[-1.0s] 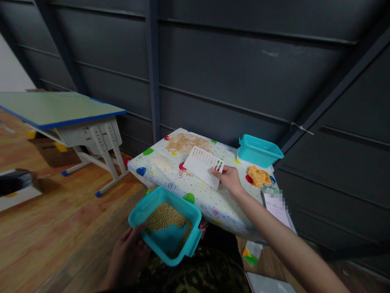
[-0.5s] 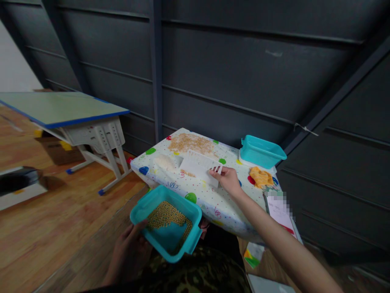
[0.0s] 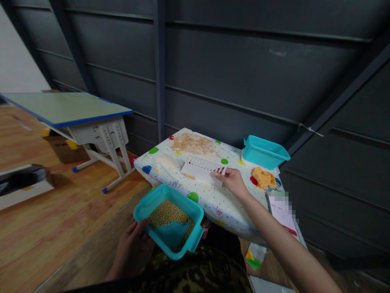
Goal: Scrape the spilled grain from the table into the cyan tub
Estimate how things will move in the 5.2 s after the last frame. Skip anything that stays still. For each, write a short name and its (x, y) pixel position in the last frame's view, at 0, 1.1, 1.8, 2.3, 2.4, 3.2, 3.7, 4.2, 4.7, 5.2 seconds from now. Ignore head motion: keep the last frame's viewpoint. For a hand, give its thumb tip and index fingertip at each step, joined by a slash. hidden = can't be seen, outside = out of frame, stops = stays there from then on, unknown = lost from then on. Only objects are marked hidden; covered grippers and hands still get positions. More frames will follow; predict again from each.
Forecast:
white slotted plastic scraper: (204, 170) (216, 190) (216, 183) (213, 188) (211, 190) (209, 182) (210, 188) (209, 184) (205, 184) (203, 181)
right hand: (212, 172)/(214, 177) (228, 196)/(224, 200) (226, 189)/(224, 193) (223, 193)/(224, 202) (222, 195)/(224, 205) (219, 188)/(217, 194) (221, 196)/(221, 205) (219, 193)/(219, 202) (216, 191)/(216, 201) (214, 188)/(213, 195)

